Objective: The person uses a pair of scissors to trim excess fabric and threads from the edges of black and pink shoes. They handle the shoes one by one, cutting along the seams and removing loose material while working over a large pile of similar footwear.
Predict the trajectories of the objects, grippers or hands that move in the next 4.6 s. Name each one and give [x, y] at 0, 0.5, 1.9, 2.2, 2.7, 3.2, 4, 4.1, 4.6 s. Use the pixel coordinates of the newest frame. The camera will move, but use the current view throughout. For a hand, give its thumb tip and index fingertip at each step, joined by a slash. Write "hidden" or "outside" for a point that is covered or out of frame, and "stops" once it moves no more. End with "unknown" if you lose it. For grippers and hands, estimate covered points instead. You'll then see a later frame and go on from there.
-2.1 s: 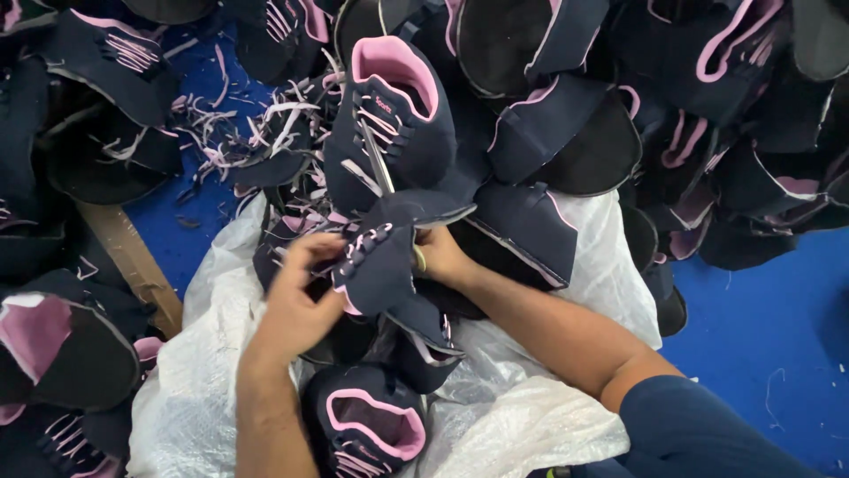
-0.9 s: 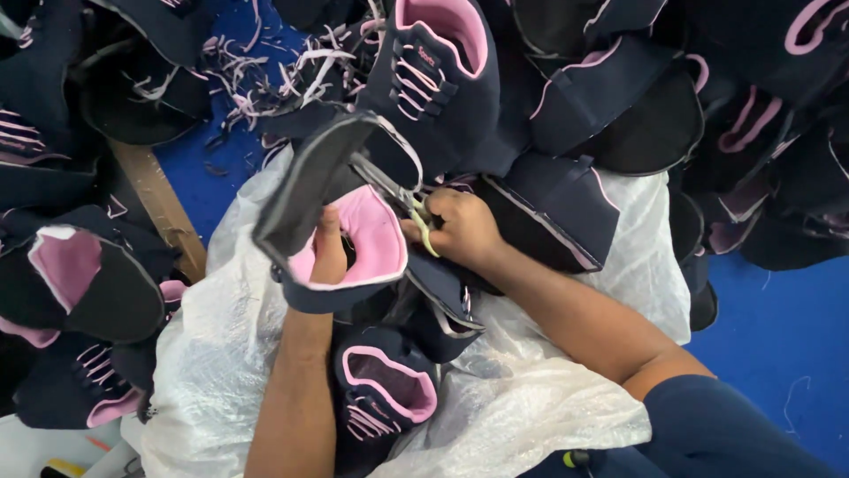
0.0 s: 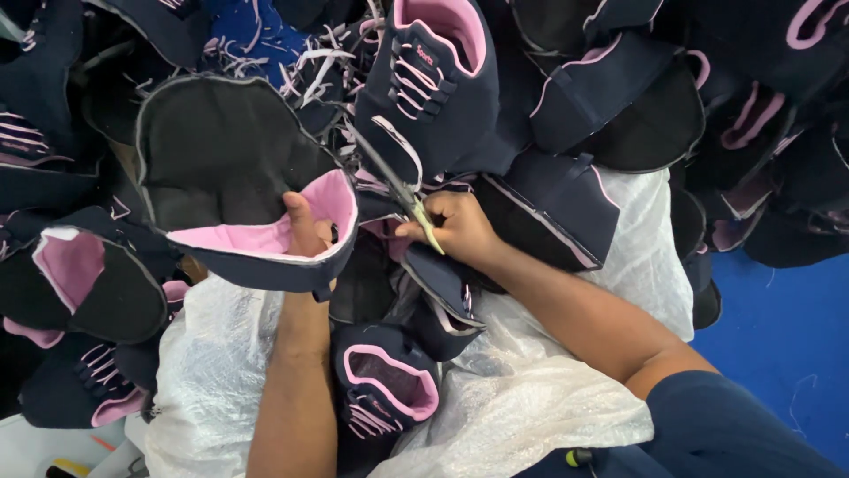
scissors with pale yellow handles: [406, 198] [414, 187] [457, 161] [447, 166] [440, 173] [439, 186] [428, 197] [430, 200] [432, 184]
navy and pink shoe upper: [245, 186] [265, 181] [295, 183] [334, 196] [327, 191] [324, 199] [302, 220] [305, 225] [296, 239]
left hand: [294, 199]/[325, 215] [302, 208]/[348, 203] [338, 217]/[345, 218] [338, 218]/[332, 215] [304, 214]/[292, 191] [308, 221]/[316, 215] [277, 240]/[274, 220] [279, 247]/[277, 233] [278, 250]/[294, 227]
right hand: [401, 235]/[419, 227] [404, 233]/[421, 225] [438, 195]/[476, 189] [428, 214]/[470, 190] [433, 206]/[473, 200] [433, 226]/[454, 223] [422, 236]/[454, 219] [425, 245]/[449, 224] [427, 230]/[443, 232]

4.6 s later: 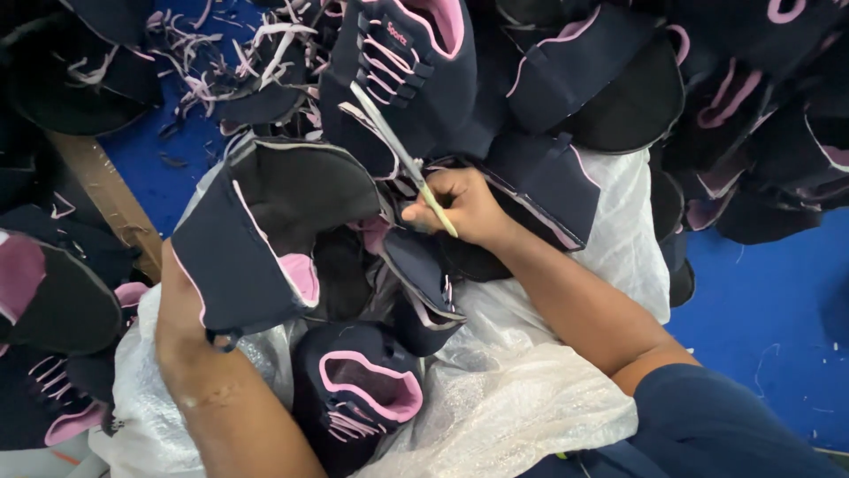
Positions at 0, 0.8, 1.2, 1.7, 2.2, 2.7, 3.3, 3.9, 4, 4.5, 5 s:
scissors with pale yellow handles: [411, 169] [409, 167] [429, 141] [410, 164] [433, 172] [421, 206] [415, 213] [424, 202] [423, 204] [418, 208] [422, 198]
navy and pink shoe upper: [265, 232] [136, 252] [333, 240] [325, 248] [303, 275] [287, 280] [272, 294] [279, 292] [279, 295] [276, 276] [296, 276]
left hand: [246, 245]/[263, 219] [232, 263]/[292, 259] [264, 190]/[287, 175] [268, 229]/[291, 175] [257, 271]/[270, 194] [253, 264]/[240, 218] [238, 293]/[211, 236] [239, 290]/[218, 222] [241, 281]/[227, 231] [234, 241]/[227, 215] [252, 244]/[255, 214]
right hand: [408, 218]/[425, 219] [404, 212]/[420, 211] [446, 200]/[415, 198] [405, 218]/[407, 212] [430, 227]/[444, 196] [436, 242]/[458, 206] [432, 247]/[449, 211] [428, 242]/[458, 205] [428, 249]/[451, 201] [429, 249]/[451, 203] [428, 226]/[458, 207]

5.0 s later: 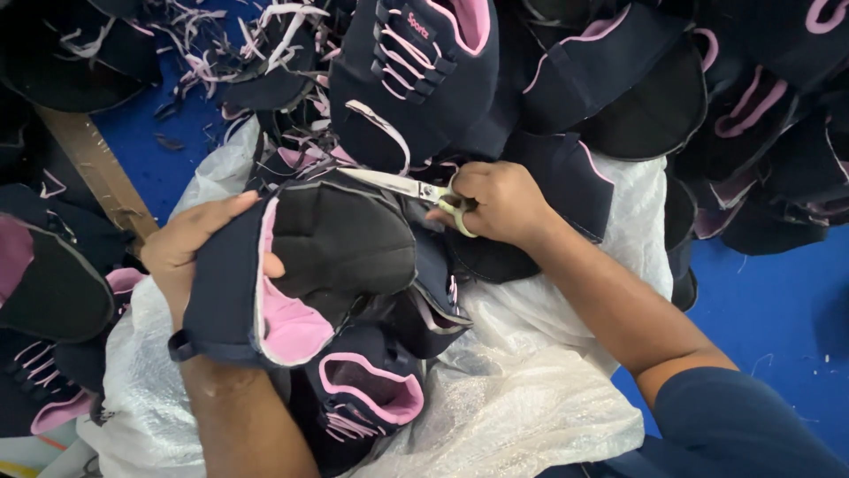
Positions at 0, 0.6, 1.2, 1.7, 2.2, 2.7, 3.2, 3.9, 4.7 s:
scissors with pale yellow handles: [426, 191] [425, 193] [426, 189] [423, 193] [426, 181] [416, 201] [416, 196] [410, 207] [400, 205]
navy and pink shoe upper: [295, 268] [312, 269] [268, 255] [279, 258] [277, 251] [87, 163] [116, 155] hidden hidden
navy and pink shoe upper: [414, 66] [414, 66] [414, 66] [414, 66] [414, 66] [414, 66] [414, 66] outside hidden
left hand: [250, 232]/[253, 201] [286, 238]/[278, 194] [251, 245]/[194, 200] [275, 241]/[225, 199] [231, 219]/[203, 193] [190, 190]/[209, 148] [191, 186]/[221, 157] [446, 155]/[366, 61] [232, 175]/[210, 162]
right hand: [431, 221]/[463, 203] [442, 214]/[460, 199] [428, 238]/[456, 196] [429, 228]/[459, 205] [428, 209]/[459, 192] [439, 218]/[454, 200] [454, 212]/[453, 199] [451, 221]/[446, 205] [447, 221]/[446, 207]

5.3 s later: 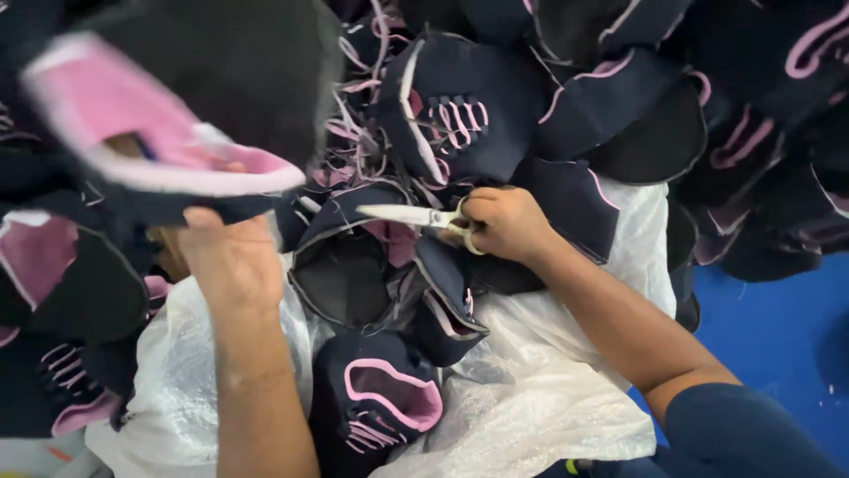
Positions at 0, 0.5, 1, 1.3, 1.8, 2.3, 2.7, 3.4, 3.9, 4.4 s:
scissors with pale yellow handles: [436, 218] [433, 217] [431, 229] [425, 226] [420, 214] [412, 228] [424, 220] [430, 215] stops
navy and pink shoe upper: [186, 113] [289, 122] [306, 147] [299, 148] [323, 139] [266, 135] [342, 151] [359, 161] [365, 172] [367, 167]
left hand: [224, 211]/[199, 169] [300, 200]/[291, 184] [305, 213]/[299, 192] [297, 202]/[295, 191] [343, 202]/[337, 190] [275, 199]/[266, 177] [367, 213]/[363, 199] [371, 219]/[363, 196] [342, 223]/[352, 183] [347, 220]/[347, 188]
right hand: [454, 237]/[470, 222] [445, 269]/[465, 214] [445, 262]/[467, 229] [437, 270]/[457, 235] [423, 258]/[451, 237] [430, 279]/[450, 241] [434, 270]/[449, 238] [432, 265]/[450, 233] [429, 258]/[458, 233] [433, 268]/[455, 234]

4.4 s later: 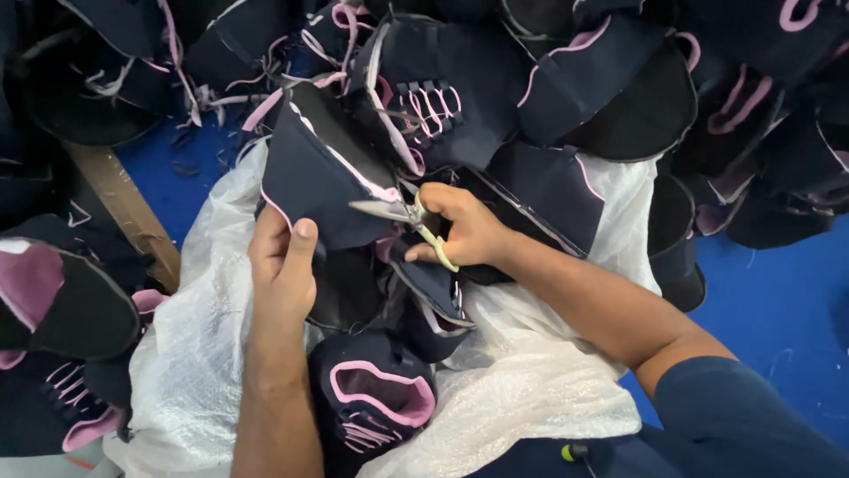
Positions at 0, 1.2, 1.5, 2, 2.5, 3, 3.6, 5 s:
navy and pink shoe upper: [325, 166] [311, 159] [296, 134] [299, 141] [324, 140] [336, 141] [236, 144] [218, 262]
left hand: [309, 222]/[309, 188] [256, 200]/[286, 164] [298, 213]/[285, 180] [310, 212]/[303, 179] [344, 212]/[339, 175] [365, 216]/[363, 197] [139, 244]/[212, 238] [204, 216]/[188, 199]
right hand: [410, 261]/[430, 224] [402, 263]/[429, 231] [404, 270]/[428, 228] [401, 254]/[424, 228] [404, 257]/[425, 234] [400, 243]/[419, 228] [395, 237]/[415, 225] [392, 243]/[425, 207]

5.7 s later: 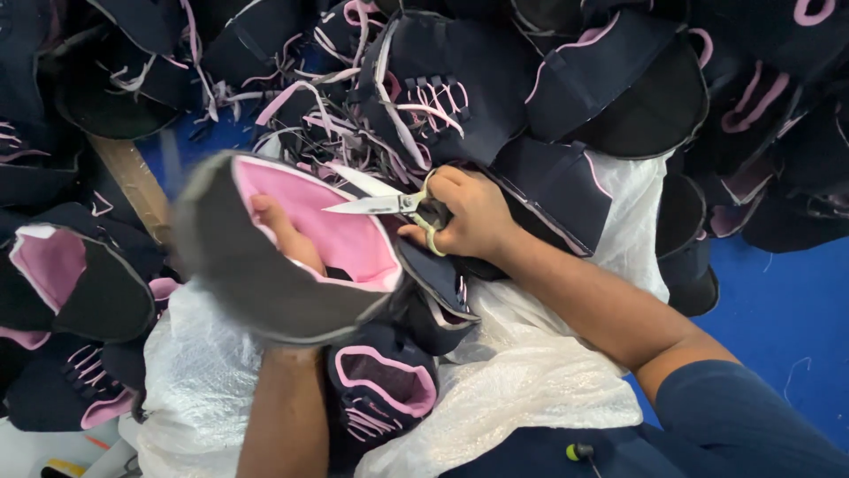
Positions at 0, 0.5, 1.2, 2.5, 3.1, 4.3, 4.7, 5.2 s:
scissors with pale yellow handles: [405, 203] [402, 207] [407, 207] [408, 208] [413, 198] [407, 199] [408, 201] [420, 184]
navy and pink shoe upper: [285, 248] [338, 231] [284, 219] [240, 201] [227, 197] [225, 186] [222, 180] [223, 178]
left hand: [255, 202]/[233, 203] [309, 195]/[288, 175] [314, 204]/[355, 185] [304, 195]/[365, 200] [313, 199]/[357, 206] [295, 199]/[333, 179] [281, 195]/[310, 193] [297, 209]/[295, 200]
right hand: [403, 232]/[433, 204] [408, 243]/[435, 227] [413, 245]/[434, 227] [408, 246]/[439, 230] [407, 232]/[432, 224] [406, 236]/[435, 227] [406, 238]/[434, 225] [407, 225]/[438, 206]

